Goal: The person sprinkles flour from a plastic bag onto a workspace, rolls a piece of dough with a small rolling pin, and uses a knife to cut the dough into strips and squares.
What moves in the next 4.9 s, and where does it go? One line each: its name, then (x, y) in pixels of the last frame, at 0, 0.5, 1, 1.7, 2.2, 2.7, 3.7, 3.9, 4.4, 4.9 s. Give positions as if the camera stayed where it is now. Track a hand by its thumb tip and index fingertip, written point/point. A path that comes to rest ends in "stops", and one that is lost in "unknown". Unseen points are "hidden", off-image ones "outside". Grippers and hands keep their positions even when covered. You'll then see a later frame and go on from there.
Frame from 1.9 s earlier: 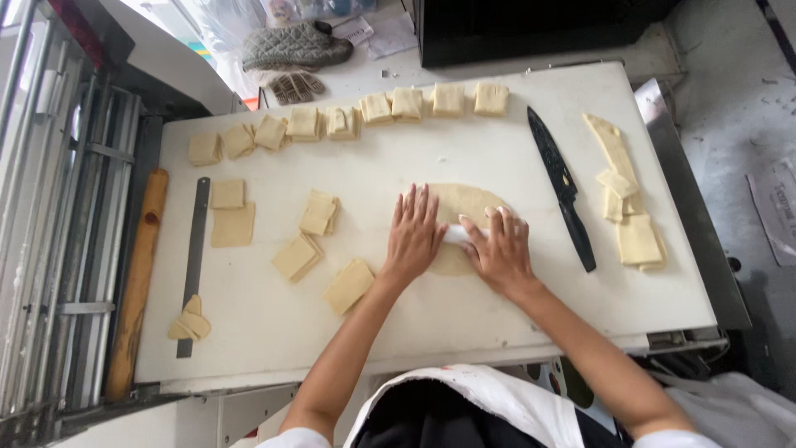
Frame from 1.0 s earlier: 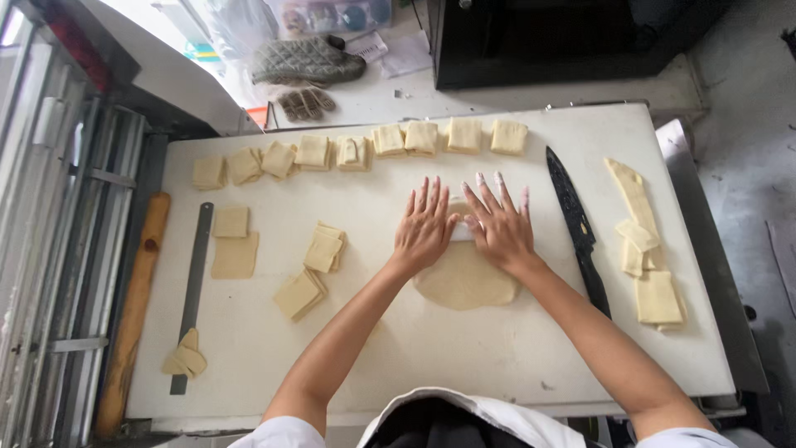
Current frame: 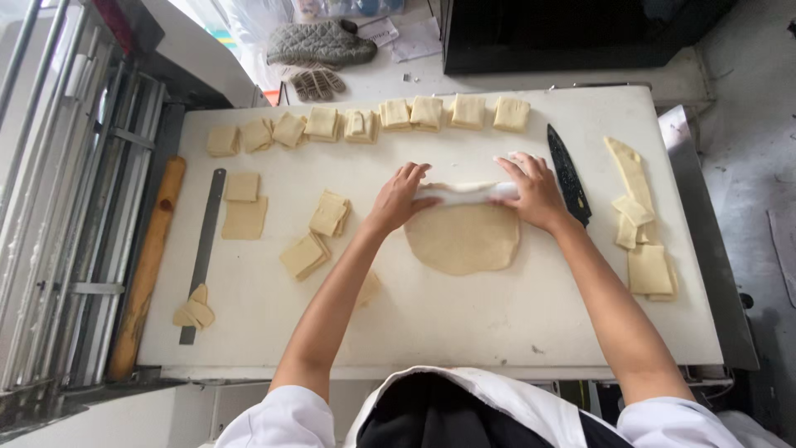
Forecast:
small white rolling pin: (464, 194) (458, 164) (453, 210) (452, 273) (475, 241) (480, 234) (451, 237) (446, 182) (442, 232) (431, 210)
left hand: (440, 203)/(431, 171) (437, 154)/(418, 168) (442, 187)/(428, 162) (420, 291)/(419, 268) (467, 248)/(450, 211) (467, 227)/(443, 198) (444, 244)/(421, 209) (424, 142)/(405, 119) (434, 240)/(403, 207) (427, 211)/(408, 181)
right hand: (489, 202)/(499, 161) (485, 142)/(498, 167) (449, 193)/(451, 161) (482, 286)/(480, 261) (489, 229)/(484, 199) (495, 221)/(491, 190) (468, 221)/(462, 190) (456, 120)/(462, 94) (436, 215)/(434, 181) (435, 208)/(437, 180)

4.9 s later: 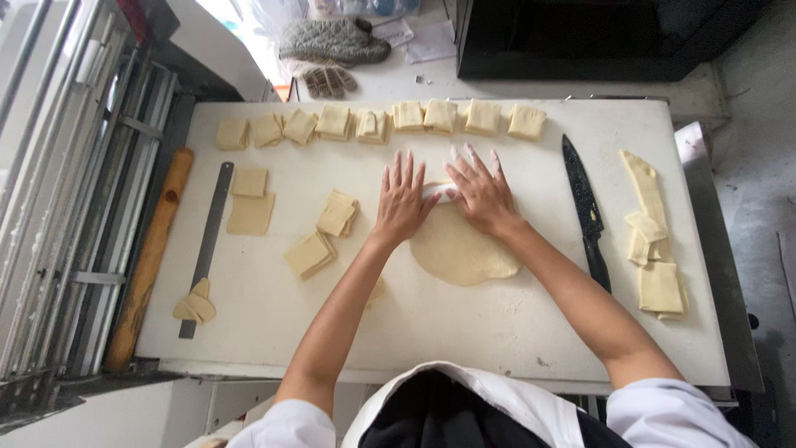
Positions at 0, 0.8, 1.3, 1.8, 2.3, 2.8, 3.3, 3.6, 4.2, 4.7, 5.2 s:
small white rolling pin: (443, 193) (466, 125) (612, 212) (633, 220) (523, 225) (455, 202) (467, 157) (455, 207) stops
rolled dough sheet: (464, 236) (469, 222) (486, 219) (513, 202) (463, 214) (461, 210) (461, 210) (461, 210) (447, 224) (456, 204) (456, 211)
left hand: (438, 195)/(420, 163) (455, 180)/(439, 166) (481, 172)/(484, 162) (453, 150)/(442, 142) (442, 171)/(424, 170) (426, 169)/(419, 148) (472, 91)/(466, 69) (440, 201)/(433, 158) (440, 209)/(455, 168) (446, 164)/(438, 164) (464, 161)/(456, 158)
right hand: (446, 192)/(450, 163) (468, 133)/(493, 148) (644, 224)/(588, 245) (657, 233)/(607, 251) (501, 243)/(515, 231) (455, 221)/(471, 196) (500, 94)/(519, 75) (454, 212)/(483, 177) (466, 191)/(456, 183) (489, 163)/(492, 160) (456, 222)/(475, 201)

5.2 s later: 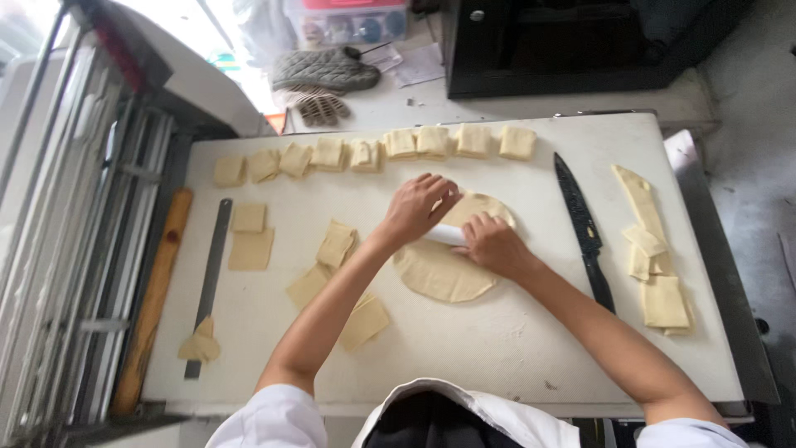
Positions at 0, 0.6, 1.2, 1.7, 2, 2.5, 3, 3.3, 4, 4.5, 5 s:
small white rolling pin: (450, 235) (310, 283) (253, 321) stops
black kitchen knife: (587, 239) (587, 239) (578, 240) (513, 182) (511, 194) (512, 306) (506, 306) (511, 315) (545, 347) (518, 280) (526, 281)
rolled dough sheet: (453, 248) (458, 254) (458, 254) (458, 240) (469, 264) (518, 270) stops
left hand: (458, 198)/(450, 194) (310, 316)/(285, 306) (465, 325)/(451, 288) (483, 294)/(477, 278) (499, 298)/(508, 287) (453, 259)/(438, 236) (491, 290)/(465, 247) (490, 290)/(464, 245) (491, 295)/(455, 244) (497, 267)/(466, 228) (498, 258)/(473, 222)
right hand: (455, 255)/(473, 233) (462, 292)/(476, 263) (560, 272)/(571, 272) (500, 226)/(516, 218) (508, 236)/(518, 229) (540, 336)/(533, 297) (526, 347)/(509, 294) (546, 371)/(529, 313) (575, 394)/(570, 346) (529, 308)/(523, 270) (557, 325)/(541, 277)

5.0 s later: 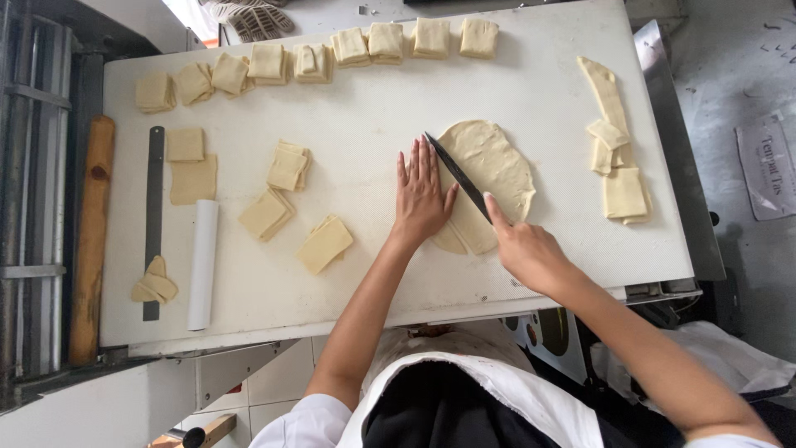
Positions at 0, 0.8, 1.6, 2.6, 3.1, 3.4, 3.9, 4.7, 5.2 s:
black kitchen knife: (478, 202) (540, 237) (515, 155) (554, 226) (541, 146) (547, 146) (547, 146) (536, 131) (504, 189)
rolled dough sheet: (475, 187) (475, 187) (475, 187) (475, 187) (475, 187) (466, 203) (466, 204) (463, 194) (463, 194)
left hand: (456, 184)/(429, 147) (466, 184)/(425, 140) (481, 165)/(452, 128) (473, 167)/(442, 131) (454, 159)/(429, 146) (454, 148)/(449, 139) (458, 156)/(453, 143) (482, 198)/(450, 140) (453, 147)/(442, 140)
right hand: (515, 245)/(499, 199) (550, 281)/(556, 239) (534, 216)/(522, 178) (579, 278)/(571, 242) (534, 178)/(531, 152) (464, 156)/(460, 137) (498, 130)/(491, 115) (551, 177)/(560, 160) (529, 232)/(532, 201)

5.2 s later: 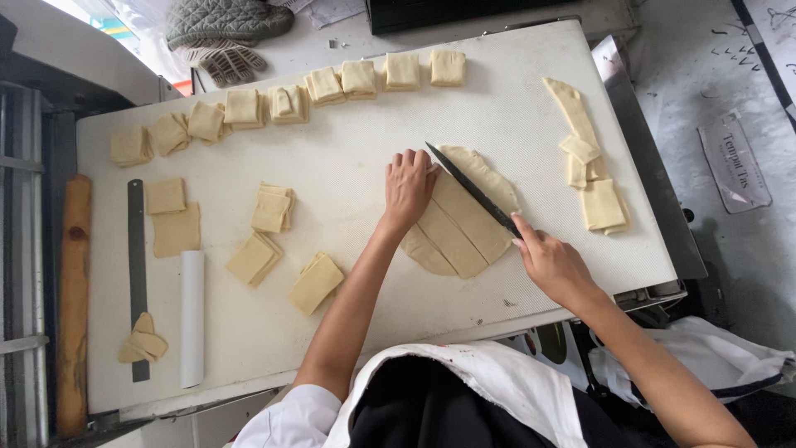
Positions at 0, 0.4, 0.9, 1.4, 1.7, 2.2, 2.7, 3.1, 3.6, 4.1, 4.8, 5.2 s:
black kitchen knife: (488, 205) (487, 201) (443, 214) (481, 251) (414, 238) (399, 240) (468, 213) (489, 198) (453, 264) (431, 248) (388, 355) (382, 354)
rolled dough sheet: (458, 213) (458, 213) (458, 213) (419, 224) (421, 227) (421, 227) hidden hidden hidden hidden hidden hidden
long dough strip: hidden hidden hidden hidden hidden hidden (422, 223) (419, 228) (403, 264) (390, 292) stops
small tapered dough strip: hidden hidden hidden hidden hidden hidden (348, 231) (321, 247) stops
left hand: (436, 168)/(425, 162) (433, 166)/(406, 159) (413, 178)/(399, 183) (390, 178)/(365, 180) (396, 214)/(382, 206) (383, 219)/(365, 210) (338, 204)/(328, 186) (373, 199)/(364, 193) (401, 252)/(396, 242) (385, 340)/(343, 312) (380, 328)/(363, 302) (373, 318)/(359, 304)
right hand: (518, 244)/(517, 213) (521, 233)/(519, 201) (484, 245)/(480, 214) (530, 298)/(525, 260) (471, 269)/(465, 238) (462, 270)/(451, 240) (524, 255)/(521, 230) (520, 235)/(521, 212) (457, 261)/(448, 258) (462, 253)/(469, 253) (443, 368)/(432, 335) (439, 353)/(426, 326)

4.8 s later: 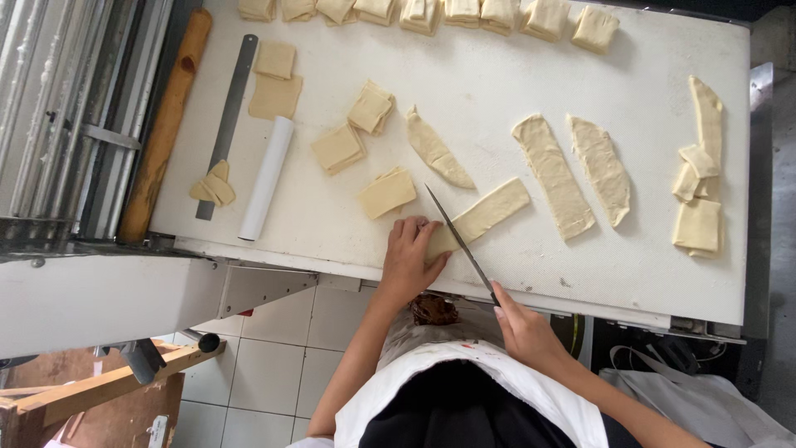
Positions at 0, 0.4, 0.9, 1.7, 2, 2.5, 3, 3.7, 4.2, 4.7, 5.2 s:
black kitchen knife: (475, 264) (474, 252) (557, 200) (509, 265) (510, 266) (513, 266) (587, 198) (630, 187) (615, 196) (566, 203) (500, 283)
wide dough strip: (552, 177) (552, 177) (552, 177) (552, 177) (552, 177) (552, 177) (552, 177) (552, 177) (542, 185) (514, 219) (510, 223)
long dough strip: (480, 217) (480, 217) (503, 197) (481, 203) (481, 203) (481, 203) (492, 189) (492, 164) (481, 118) stops
left hand: (446, 253)/(439, 223) (442, 243)/(432, 225) (498, 211)/(489, 191) (473, 230)/(453, 202) (469, 232)/(454, 205) (450, 240)/(436, 220) (490, 190)/(483, 169) (496, 178)/(514, 159) (518, 139)/(516, 110) (457, 219)/(454, 214) (472, 255)/(459, 222)
right hand: (494, 311)/(493, 278) (497, 296)/(489, 267) (567, 262)/(562, 231) (540, 313)/(532, 279) (543, 313)/(533, 278) (546, 312)/(539, 283) (599, 259)/(593, 229) (630, 244)/(625, 216) (603, 249)/(599, 229) (567, 250)/(577, 228) (520, 352)/(525, 306)

